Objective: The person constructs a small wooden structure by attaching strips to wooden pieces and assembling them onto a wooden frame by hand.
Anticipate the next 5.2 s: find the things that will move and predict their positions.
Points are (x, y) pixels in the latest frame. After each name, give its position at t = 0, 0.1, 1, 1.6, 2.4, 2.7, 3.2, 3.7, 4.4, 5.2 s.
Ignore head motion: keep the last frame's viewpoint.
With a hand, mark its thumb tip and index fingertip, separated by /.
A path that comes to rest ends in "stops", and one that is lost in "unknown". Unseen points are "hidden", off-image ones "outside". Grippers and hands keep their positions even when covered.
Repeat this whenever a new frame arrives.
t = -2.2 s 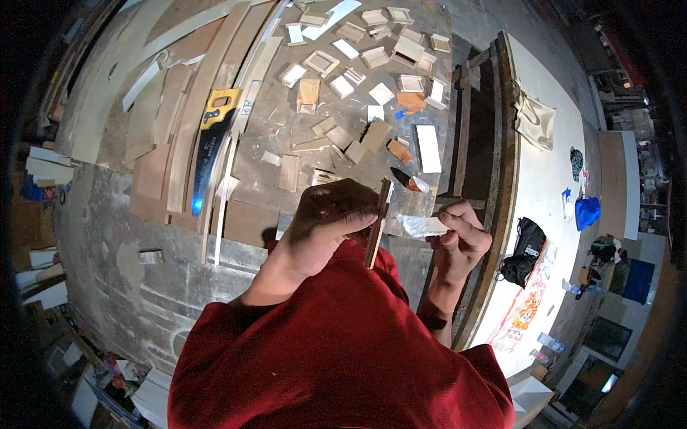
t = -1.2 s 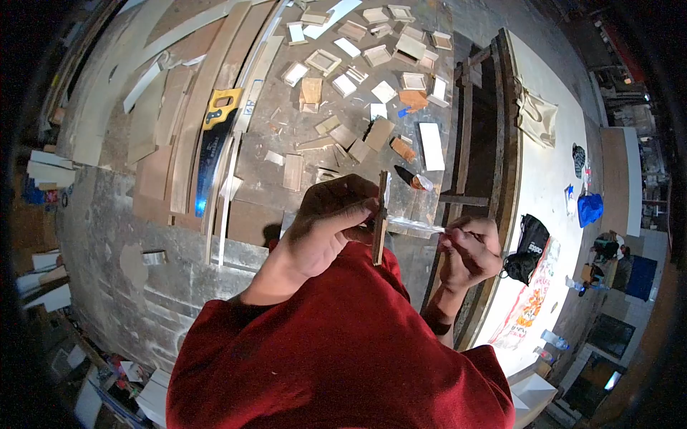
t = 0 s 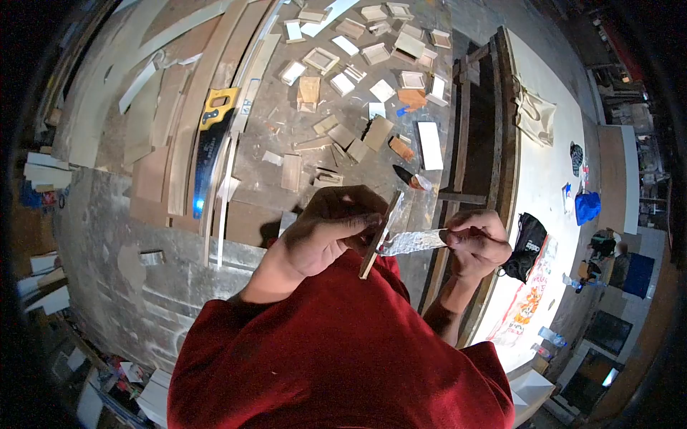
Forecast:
wooden strip with glued edge: (381, 235) (381, 235) (393, 235) (387, 239) (382, 244) (379, 240) (377, 232) (386, 217) (390, 213) (385, 216)
flat glue spreader stick: (414, 242) (418, 242) (418, 235) (421, 240) (427, 241) (430, 232) (423, 237) (433, 233) (420, 223) (413, 217)
left hand: (370, 218)/(382, 209) (370, 217)/(382, 209) (379, 215)/(390, 210) (362, 238)/(390, 212) (370, 231)/(380, 221) (374, 231)/(375, 222) (370, 224)/(373, 212) (367, 210)/(380, 193) (368, 201)/(385, 189) (367, 196)/(381, 189)
right hand: (432, 240)/(451, 237) (434, 240)/(451, 237) (437, 236)/(454, 233) (439, 238)/(455, 239) (445, 242)/(456, 241) (463, 236)/(469, 228) (451, 226)/(454, 220) (459, 238)/(466, 237) (440, 237)/(450, 230) (438, 225)/(445, 220)

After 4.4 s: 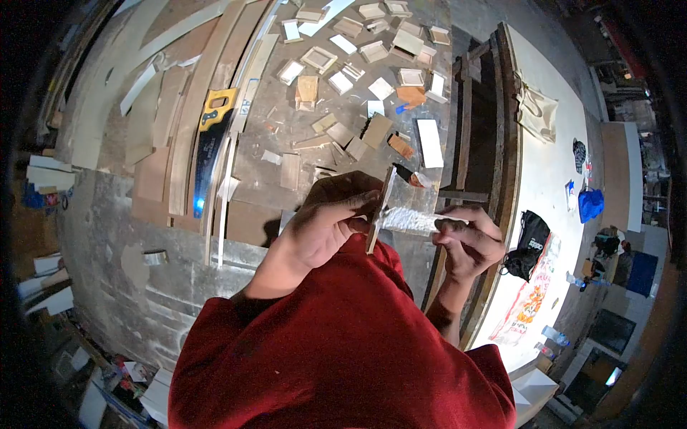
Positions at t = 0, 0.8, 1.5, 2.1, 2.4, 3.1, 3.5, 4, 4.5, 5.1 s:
wooden strip with glued edge: (380, 210) (375, 213) (365, 208) (364, 211) (368, 215) (364, 215) (366, 221) (370, 224) (376, 232) (373, 241)
flat glue spreader stick: (412, 221) (406, 215) (400, 228) (391, 241) (391, 236) (389, 238) (406, 208) (402, 209) (407, 220) (401, 227)
left hand: (357, 199)/(375, 186) (357, 194)/(371, 187) (345, 191)/(360, 186) (340, 200)/(358, 186) (351, 204)/(365, 194) (346, 202)/(360, 194) (346, 209)/(359, 196) (355, 209)/(369, 200) (367, 218)/(374, 209) (365, 232)/(374, 221)
right hand: (433, 235)/(443, 228) (431, 223)/(438, 218) (424, 233)/(430, 225) (419, 238)/(424, 227) (420, 238)/(424, 228) (416, 240)/(420, 231) (428, 212)/(432, 207) (424, 216)/(429, 209) (429, 223)/(435, 214) (429, 222)/(423, 216)

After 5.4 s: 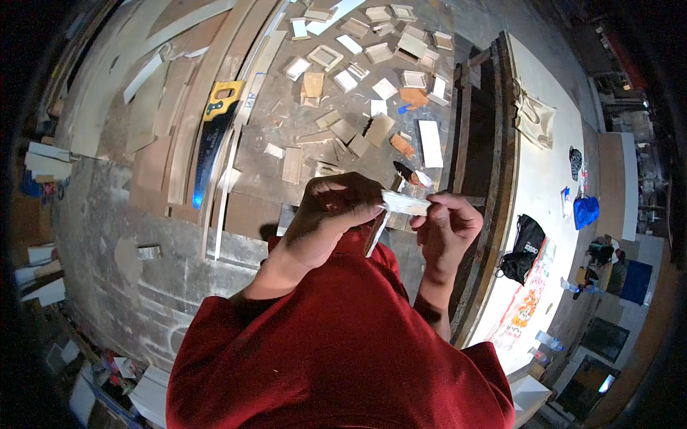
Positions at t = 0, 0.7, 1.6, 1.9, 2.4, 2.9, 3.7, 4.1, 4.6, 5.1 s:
wooden strip with glued edge: (383, 218) (388, 215) (392, 213) (389, 210) (394, 211) (424, 222) (494, 205) (512, 193) (519, 189) (518, 187)
flat glue spreader stick: (407, 204) (416, 205) (412, 218) (417, 229) (424, 210) (425, 232) (492, 217) (512, 198) (512, 184) (508, 169)
left hand: (376, 205)/(384, 197) (380, 201)/(386, 194) (383, 202)/(390, 194) (382, 200)/(390, 194) (387, 201)/(396, 192) (416, 222)/(419, 213) (485, 206)/(491, 199) (508, 186)/(512, 181) (515, 184)/(518, 178) (515, 179)/(516, 172)
right hand: (438, 202)/(430, 197) (445, 205)/(438, 200) (442, 211)/(433, 208) (441, 218)/(435, 212) (450, 201)/(443, 200) (458, 213)/(449, 218) (529, 206)/(517, 203) (550, 193)/(536, 209) (543, 176)/(536, 190) (539, 163)/(533, 178)

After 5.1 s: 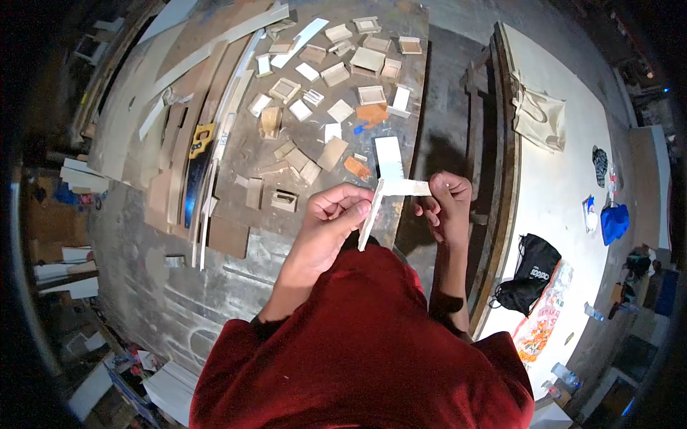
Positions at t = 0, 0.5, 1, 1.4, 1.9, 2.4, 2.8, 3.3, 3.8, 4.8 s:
wooden strip with glued edge: (371, 214) (350, 210) (278, 205) (222, 218) (208, 217) (254, 215) (267, 219) (276, 208) stops
flat glue spreader stick: (407, 188) (381, 207) (385, 202) (381, 205) (367, 202) stops
left hand: (364, 205)/(369, 195) (343, 204)/(349, 196) (272, 200)/(274, 194) (215, 215)/(219, 212) (202, 215)/(205, 213) (248, 207)/(253, 212) (262, 210)/(265, 216) (263, 216)/(262, 211) (268, 208)/(268, 203) (264, 202)/(266, 202)
right hand: (436, 174)/(429, 197) (401, 189)/(402, 211) (394, 200)/(396, 201) (373, 202)/(377, 202) (358, 195)/(379, 196) (245, 224)/(251, 211) (272, 223)/(271, 220) (292, 217)/(290, 212) (292, 216)/(290, 212) (291, 212)/(288, 207)

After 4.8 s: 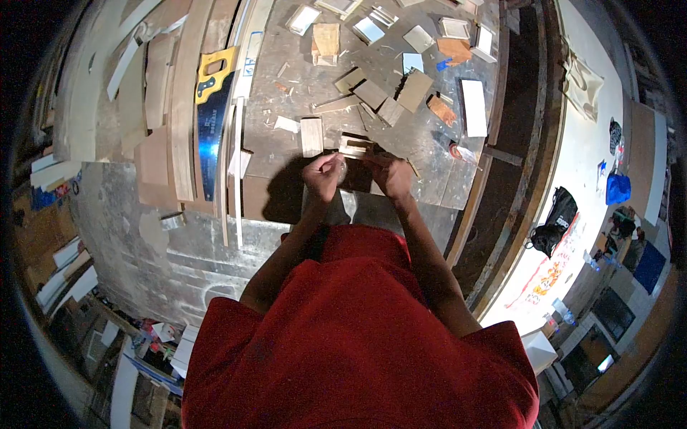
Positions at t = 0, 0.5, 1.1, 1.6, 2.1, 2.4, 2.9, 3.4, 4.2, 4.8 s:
left hand: (341, 156)/(338, 153) (340, 157)/(336, 154) (340, 156)/(337, 153) (339, 156)/(337, 154) (342, 157)/(337, 153) (343, 156)/(338, 153) (342, 155)/(338, 153) (343, 155)/(338, 153) (350, 173)/(341, 156) (345, 175)/(336, 159)
right hand: (373, 165)/(369, 159) (382, 169)/(383, 161) (375, 166)/(375, 162) (374, 168)/(375, 164) (374, 166)/(377, 162) (372, 165)/(376, 161) (373, 164)/(375, 161) (371, 164)/(375, 161) (375, 164)/(375, 157) (377, 158)/(380, 151)

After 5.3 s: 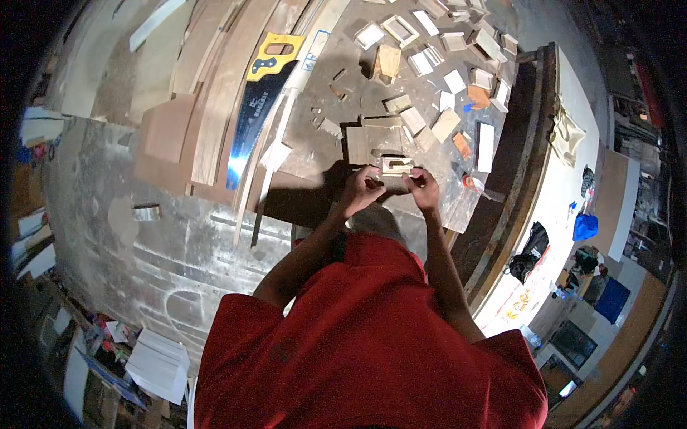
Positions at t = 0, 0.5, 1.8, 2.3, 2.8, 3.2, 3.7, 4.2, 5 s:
thin short wooden strip: hidden hidden (427, 188) (417, 177) (429, 180) (457, 194) (430, 187) (414, 128) (416, 173)
left hand: (384, 188)/(378, 172) (368, 178)/(358, 171) (365, 185)/(361, 184) (365, 181)/(362, 183) (366, 178)/(361, 186) (372, 176)/(363, 186) (372, 177)/(360, 185) (367, 176)/(358, 185) (365, 172)/(357, 182)
right hand: (406, 177)/(412, 172) (404, 186)/(413, 177) (434, 189)/(428, 182) (419, 181)/(417, 174) (436, 181)/(429, 176) (462, 194)/(457, 185) (429, 196)/(432, 189) (416, 144)/(419, 142) (424, 176)/(422, 179)

